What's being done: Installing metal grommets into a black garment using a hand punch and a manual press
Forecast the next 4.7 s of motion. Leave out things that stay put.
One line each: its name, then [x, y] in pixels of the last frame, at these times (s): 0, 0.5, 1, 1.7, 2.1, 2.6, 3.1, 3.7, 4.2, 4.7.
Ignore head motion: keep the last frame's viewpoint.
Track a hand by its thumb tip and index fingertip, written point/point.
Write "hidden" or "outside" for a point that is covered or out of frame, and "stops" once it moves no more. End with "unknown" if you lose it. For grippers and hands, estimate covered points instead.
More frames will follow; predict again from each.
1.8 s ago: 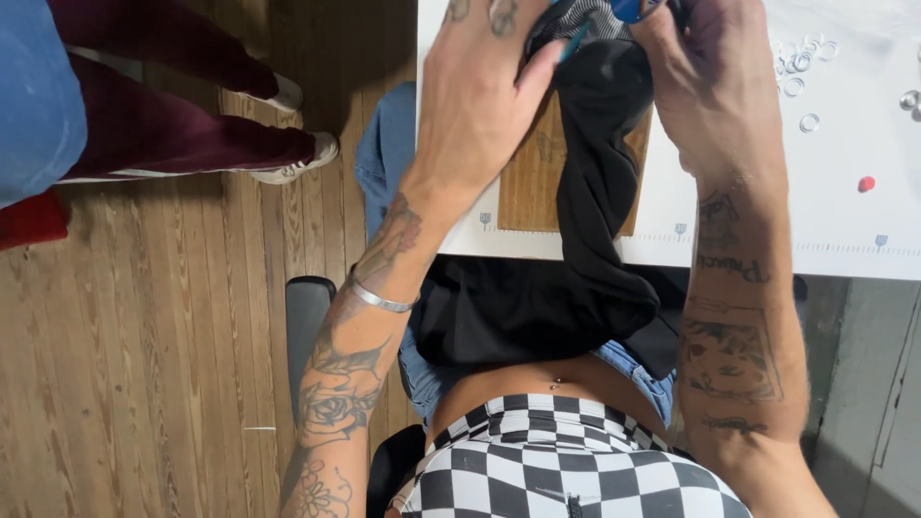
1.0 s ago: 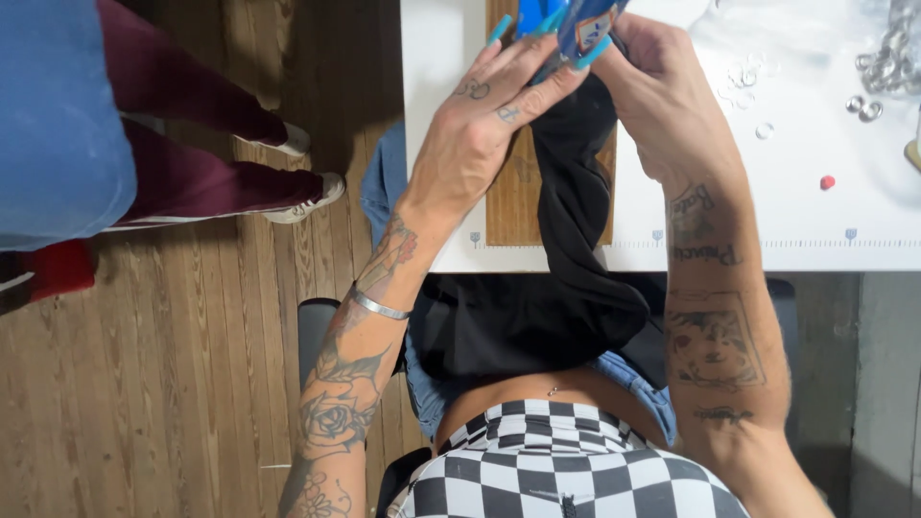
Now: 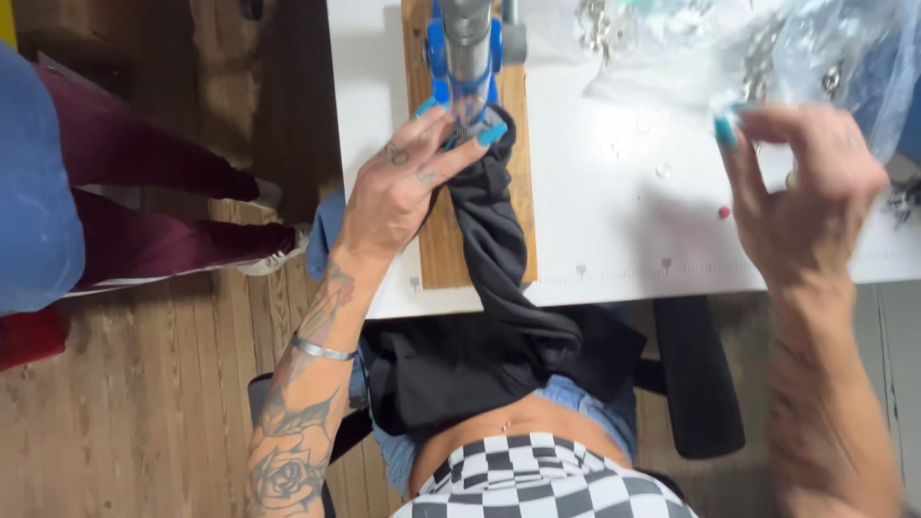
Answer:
black garment: [497, 317] [499, 322] [502, 329] [486, 329] [485, 328] [488, 336] [487, 328] [485, 329] [485, 326] [498, 337]
left hand: [432, 150]/[481, 143] [432, 153]/[483, 144] [434, 155]/[482, 148] [442, 159]/[480, 142] [439, 162]/[479, 143] [437, 164]/[478, 147] [444, 163]/[483, 142] [461, 163]/[468, 129] [427, 150]/[474, 138] [442, 141]/[419, 148]
right hand: [729, 124]/[745, 116] [740, 199]/[764, 156] [665, 257]/[698, 207] [633, 308]/[631, 299] [629, 305]/[625, 305] [635, 272]/[637, 256] [465, 137]/[473, 113] [446, 134]/[445, 108] [541, 149]/[549, 122] [545, 166]/[549, 143]

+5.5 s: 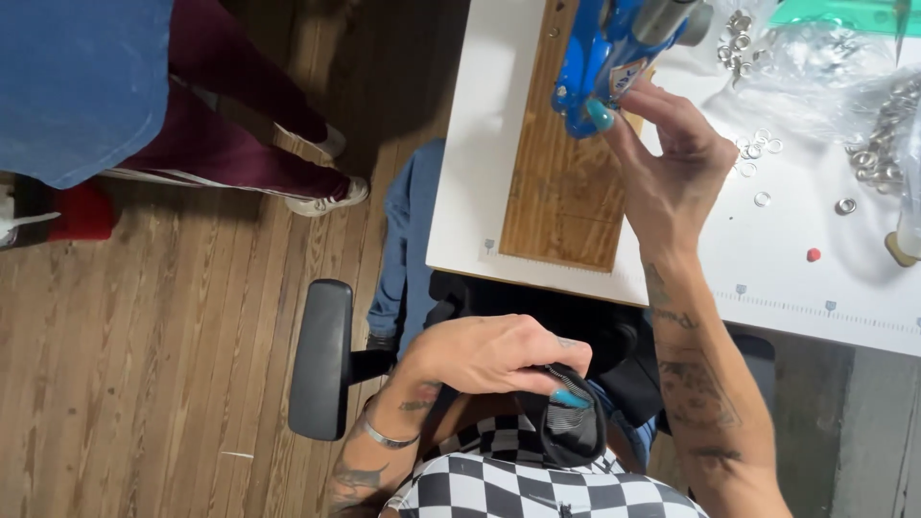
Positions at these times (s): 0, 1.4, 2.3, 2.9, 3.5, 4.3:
black garment: [564, 410] [602, 332] [569, 279] [575, 297] [574, 283] [562, 287]
left hand: [562, 391]/[566, 386] [589, 284]/[580, 284] [576, 177]/[579, 180] [567, 206]/[573, 204] [573, 186]/[583, 179] [574, 92]/[569, 116]
right hand: [607, 119]/[628, 96] [639, 290]/[628, 293] [616, 169]/[601, 194] [626, 209]/[616, 224] [628, 187]/[618, 207] [626, 92]/[621, 111]

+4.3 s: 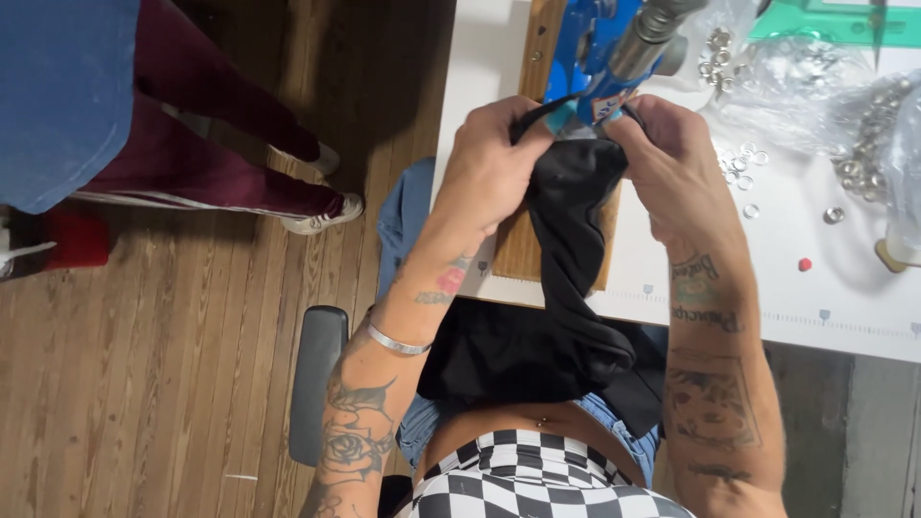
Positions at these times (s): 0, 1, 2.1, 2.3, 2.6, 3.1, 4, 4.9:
black garment: [554, 309] [550, 312] [552, 325] [549, 323] [549, 322] [558, 314] [544, 324] [547, 331]
left hand: [556, 116]/[553, 139] [547, 136]/[525, 103] [553, 149]/[597, 137] [554, 150]/[599, 138] [556, 151]/[599, 142] [544, 140]/[592, 139] [531, 146]/[587, 139] [541, 149]/[588, 137]
right hand: [608, 114]/[604, 133] [589, 111]/[568, 113] [578, 113]/[579, 135] [588, 120]/[590, 144] [589, 116]/[595, 144] outside [716, 330]/[707, 330] [606, 147]/[633, 127]

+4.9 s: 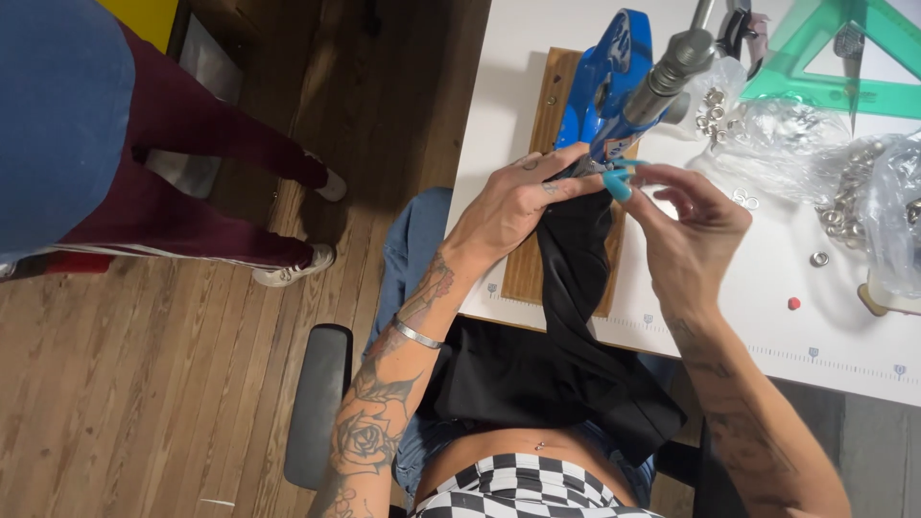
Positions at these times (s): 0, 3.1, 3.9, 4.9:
black garment: [554, 353] [570, 367] [583, 247] [573, 365]
metal lever of the blue press: [701, 17] hidden outside [778, 101]
right hand: [616, 184]/[642, 168] [618, 174]/[621, 156] [590, 190]/[600, 170] [642, 183]/[651, 145]

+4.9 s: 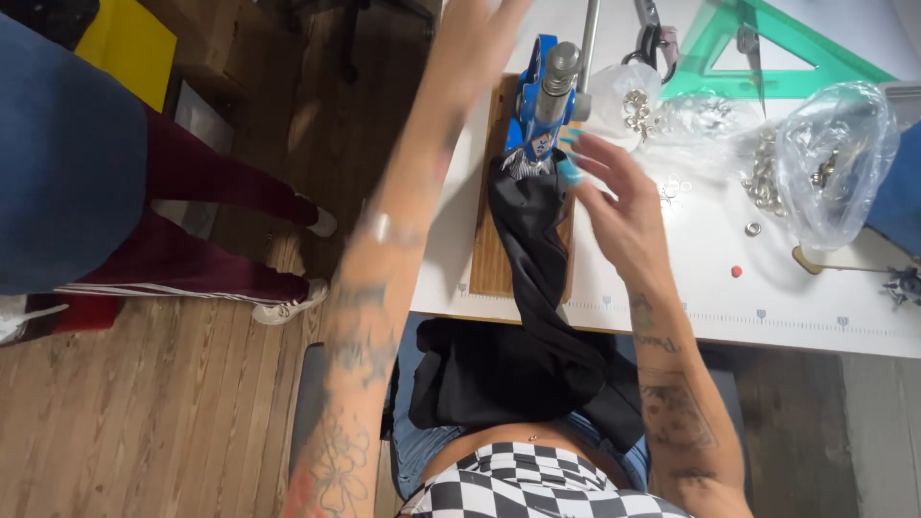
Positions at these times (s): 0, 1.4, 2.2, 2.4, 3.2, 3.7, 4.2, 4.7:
black garment: [530, 338] [540, 352] [564, 365] [569, 382] [565, 376] [561, 370] [540, 349] [549, 340]
right hand: [563, 171]/[570, 140] [593, 270]/[597, 254] [603, 297]/[614, 289] [560, 363]/[588, 309] [614, 295]/[588, 283] [591, 333]/[601, 301] [656, 315]/[641, 305] [629, 301]/[619, 286]

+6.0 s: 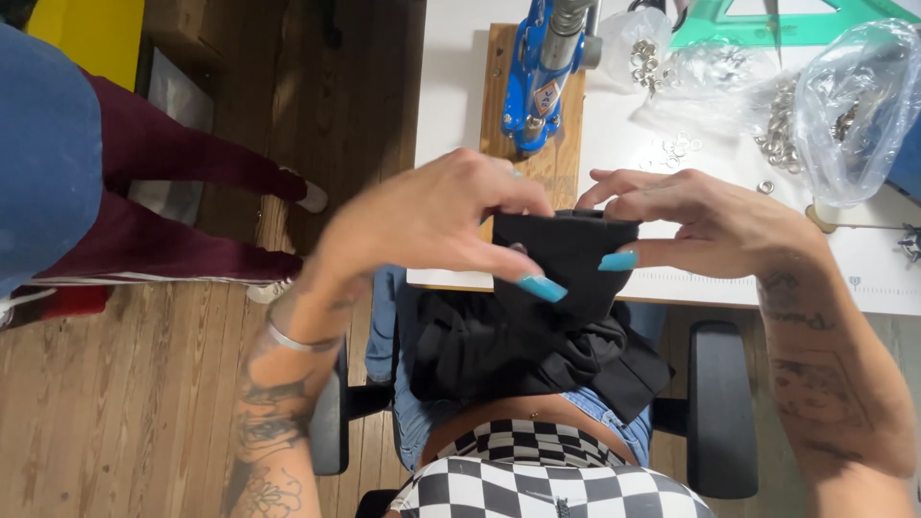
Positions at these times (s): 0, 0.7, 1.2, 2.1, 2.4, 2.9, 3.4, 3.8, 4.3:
black garment: [554, 317] [553, 309] [564, 290] [554, 302] [563, 309] [568, 321] [532, 298] [527, 308] [617, 422]
silver metal grommet: [652, 194] [652, 194] [652, 194] [619, 256] [614, 262] [549, 120] hidden hidden hidden
left hand: [536, 286]/[546, 239] [540, 283]/[536, 276] [526, 299]/[523, 298] [508, 321]/[510, 309] [519, 332]/[517, 320] [542, 338]/[534, 338] [508, 308]/[498, 300] [517, 302]/[498, 317] [576, 387]/[540, 409]
right hand: [619, 261]/[585, 245] [598, 293]/[590, 270] [660, 235]/[686, 185] [626, 281]/[628, 252] [642, 293]/[633, 289] [549, 125]/[591, 82] [563, 160]/[601, 114] [578, 311]/[588, 284] [589, 377]/[566, 299]

